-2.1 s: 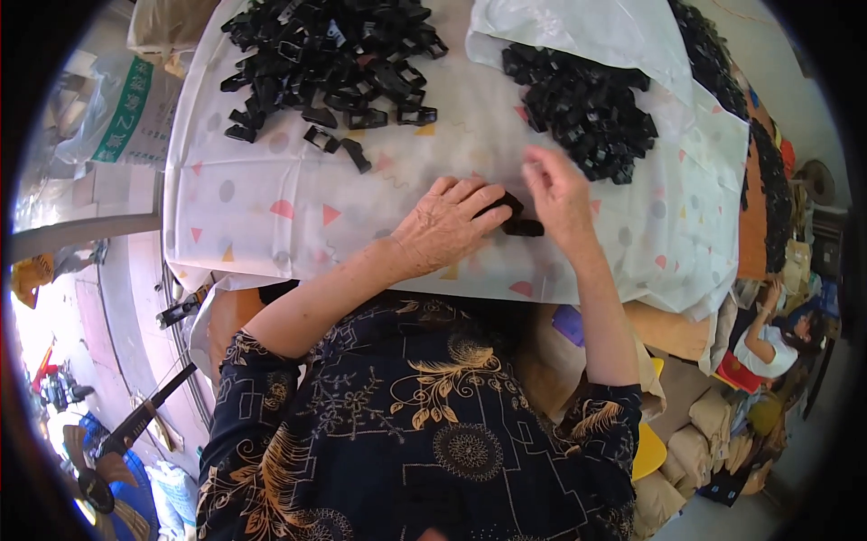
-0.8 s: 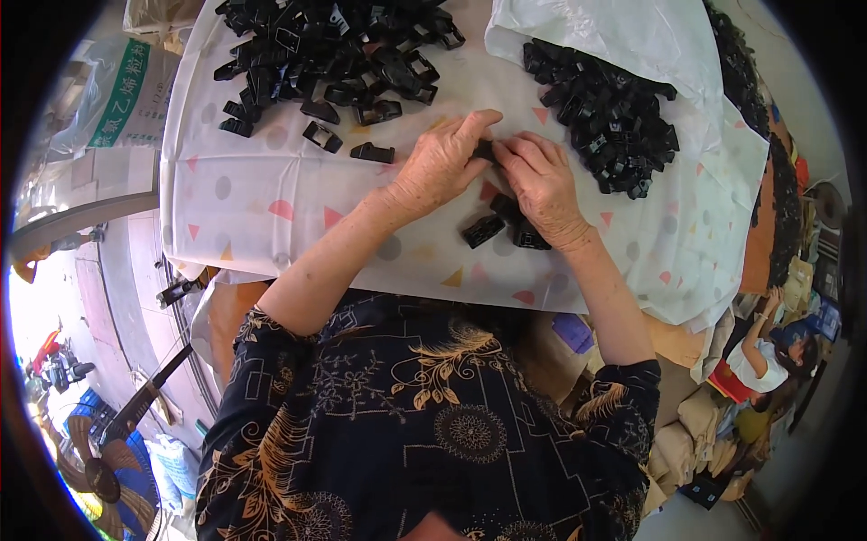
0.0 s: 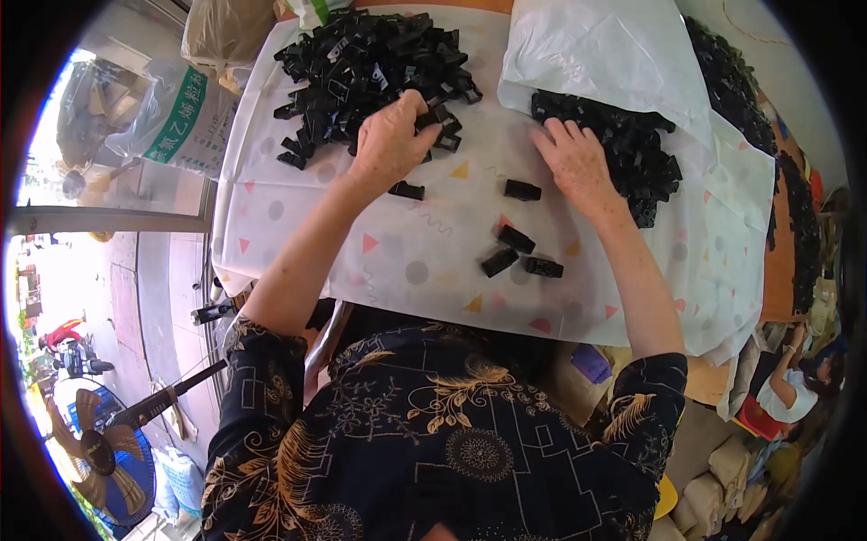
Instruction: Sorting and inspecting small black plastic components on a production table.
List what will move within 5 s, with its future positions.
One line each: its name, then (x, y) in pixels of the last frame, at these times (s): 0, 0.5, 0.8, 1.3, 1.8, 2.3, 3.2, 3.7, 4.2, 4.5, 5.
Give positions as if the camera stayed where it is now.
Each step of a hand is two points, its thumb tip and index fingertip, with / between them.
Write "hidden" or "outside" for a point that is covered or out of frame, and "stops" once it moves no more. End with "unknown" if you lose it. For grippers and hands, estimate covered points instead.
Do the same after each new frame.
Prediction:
black plastic clip: (428, 119) (510, 161) (509, 160) (521, 189) (512, 182) (508, 180) (541, 237) (298, 302) hidden hidden hidden
left hand: (435, 130)/(418, 117) (502, 171)/(500, 151) (489, 168)/(516, 159) (499, 206)/(512, 178) (499, 194)/(505, 173) (501, 191)/(508, 169) (477, 254)/(468, 230) (304, 317)/(287, 302) (348, 329)/(345, 327) (372, 330)/(371, 322) (367, 303)/(363, 289)
right hand: (560, 153)/(543, 132) (559, 154)/(552, 142) (558, 145)/(548, 133) (546, 163)/(546, 143) (534, 190)/(525, 173) (540, 200)/(521, 177) (527, 240)/(526, 222) (304, 314)/(288, 290) (297, 520)/(284, 530) outside outside

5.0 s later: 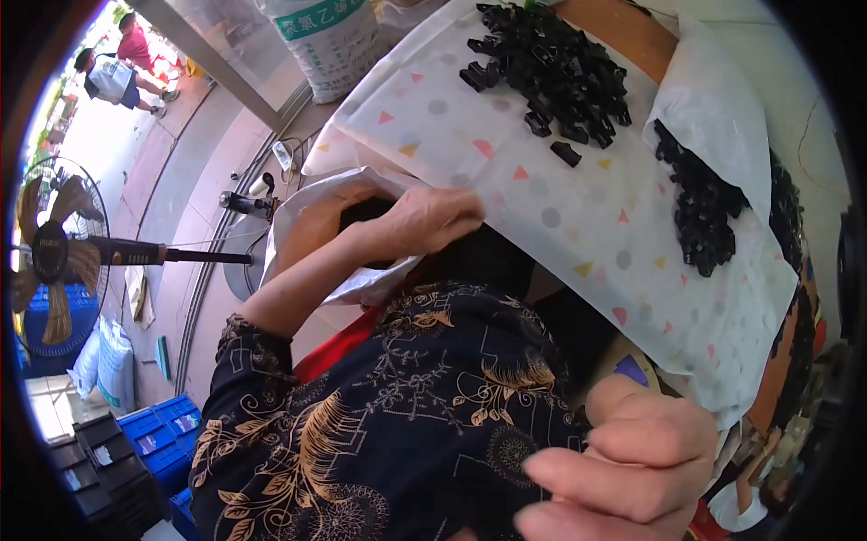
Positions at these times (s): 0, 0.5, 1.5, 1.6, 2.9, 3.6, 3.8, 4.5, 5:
black plastic clip: (565, 153) (565, 153) (565, 153) (565, 153) (560, 152) (578, 201) (580, 200) (591, 211) (588, 210)
left hand: (476, 233)/(476, 219) (554, 166)/(563, 129) (534, 179)/(551, 149) (533, 179)/(551, 149) (553, 168)/(566, 152) (566, 185)/(569, 172) (566, 188)/(574, 175) (574, 220)/(587, 202) (574, 225)/(580, 207)
right hand: outside (658, 172)/(664, 157) (716, 149)/(728, 140) (717, 150)/(729, 142) (675, 167)/(680, 149) (618, 238)/(626, 215) (619, 240)/(629, 217) (604, 229)/(608, 211) (594, 240)/(592, 218)

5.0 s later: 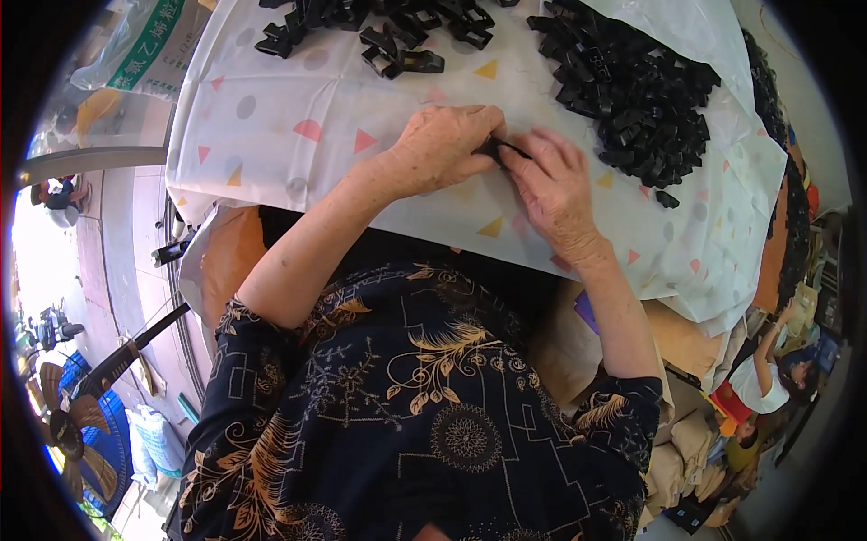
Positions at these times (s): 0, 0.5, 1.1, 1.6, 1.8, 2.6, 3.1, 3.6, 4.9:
black plastic clip: (493, 146) (519, 155) stops
black plastic clip: (421, 62) (424, 65) (494, 84) (511, 108) (517, 114) (526, 120) (517, 117) (522, 143) (499, 177)
small black plastic insert: hidden hidden (570, 126) (567, 147) (562, 145) (576, 152) hidden hidden hidden
left hand: (486, 162)/(489, 136) (417, 85)/(420, 61) (472, 84)/(490, 74) (488, 112)/(495, 87) (495, 122)/(502, 100) (509, 133)/(511, 111) (510, 138)/(511, 112) (529, 155)/(527, 110) (485, 122)/(501, 75)
right hand: (518, 172)/(506, 149) (589, 123)/(584, 100) (563, 129)/(570, 96) (562, 154)/(573, 137) (567, 155)/(573, 139) (580, 169)/(567, 137) (545, 144)/(532, 110) (534, 157)/(526, 117) (524, 116)/(521, 96)

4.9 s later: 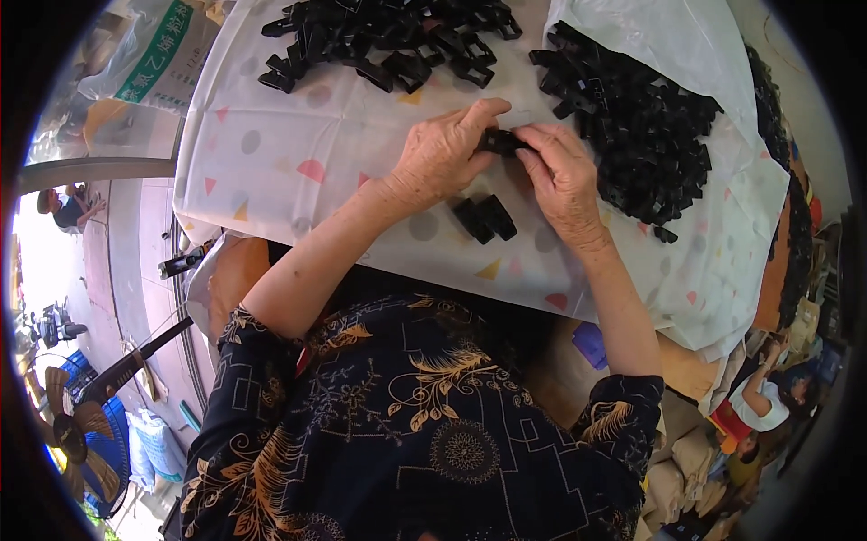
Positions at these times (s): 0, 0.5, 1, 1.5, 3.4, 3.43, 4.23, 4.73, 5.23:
black plastic clip: (501, 141) (488, 142) (484, 185) stops
black plastic clip: hidden hidden (483, 64) (527, 116) (514, 136) stops
left hand: (485, 156)/(501, 109) (482, 162)/(499, 112) (480, 94)/(468, 64) (496, 113)/(520, 85) (465, 61)/(495, 49) (465, 59)/(494, 48) (498, 110)/(504, 83) (501, 114)/(504, 89) (503, 119)/(504, 92)
right hand: (522, 152)/(520, 132) (512, 164)/(500, 143) (567, 113)/(572, 90) (548, 145)/(565, 133) (573, 121)/(558, 99) (572, 119)/(556, 99) (570, 155)/(565, 131) (568, 135)/(557, 111) (539, 124)/(525, 93)

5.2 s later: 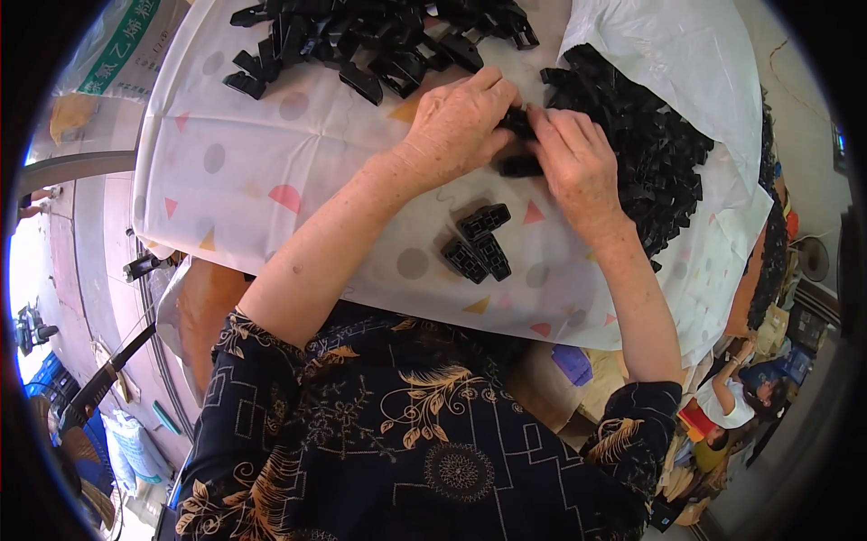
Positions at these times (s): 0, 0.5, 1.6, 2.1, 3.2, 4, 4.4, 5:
black plastic clip: (518, 122) (524, 163) stops
black plastic clip: hidden hidden (514, 106) (512, 113) (522, 117) (521, 118) (516, 114) (529, 91)
left hand: (503, 135)/(508, 106) (474, 108)/(488, 83) (493, 121)/(498, 92) (492, 128)/(501, 101) (493, 126)/(497, 103) (502, 132)/(505, 105) (498, 125)/(505, 97) (504, 261)/(512, 216)
right hand: (541, 146)/(533, 113) (590, 134)/(582, 111) (576, 160)/(567, 136) (548, 132)/(546, 103) (575, 155)/(562, 130) (541, 133)/(533, 109) (538, 126)/(530, 107) (531, 108)/(525, 81)

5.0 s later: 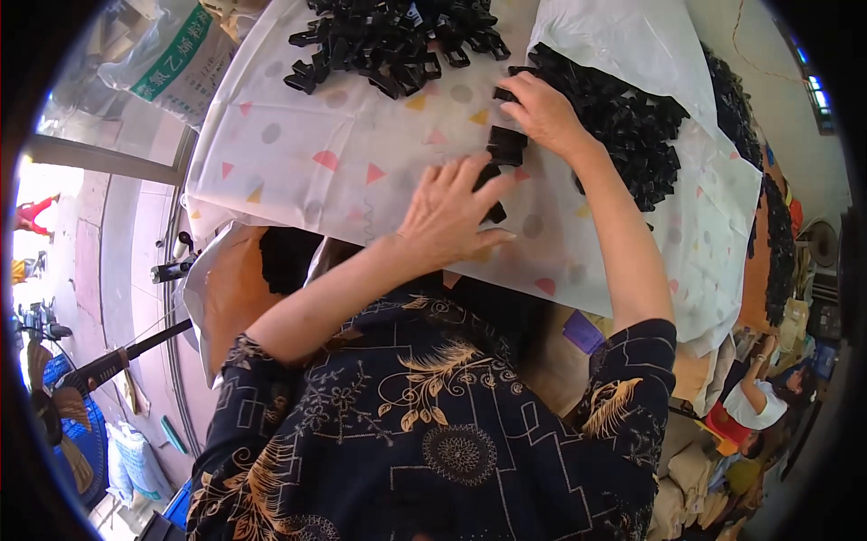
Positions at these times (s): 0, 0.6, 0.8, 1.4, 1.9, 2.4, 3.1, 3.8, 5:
handful of black plastic clips: (489, 192) (469, 170) (369, 225) hidden hidden hidden hidden hidden hidden
left hand: (501, 227)/(500, 182) (464, 200)/(463, 177) (374, 250)/(365, 232) (279, 260)/(270, 240) (307, 14)/(298, 11) outside (317, 36)/(310, 32) (317, 33)/(309, 34) (367, 142)/(368, 127)
right hand: (509, 109)/(501, 87) (473, 169)/(470, 142) (375, 217)/(360, 193) (356, 159)/(360, 126) (479, 46)/(505, 32) (475, 49)/(490, 28) (435, 71)/(448, 47) (533, 42)/(545, 21) (500, 63)/(511, 60)

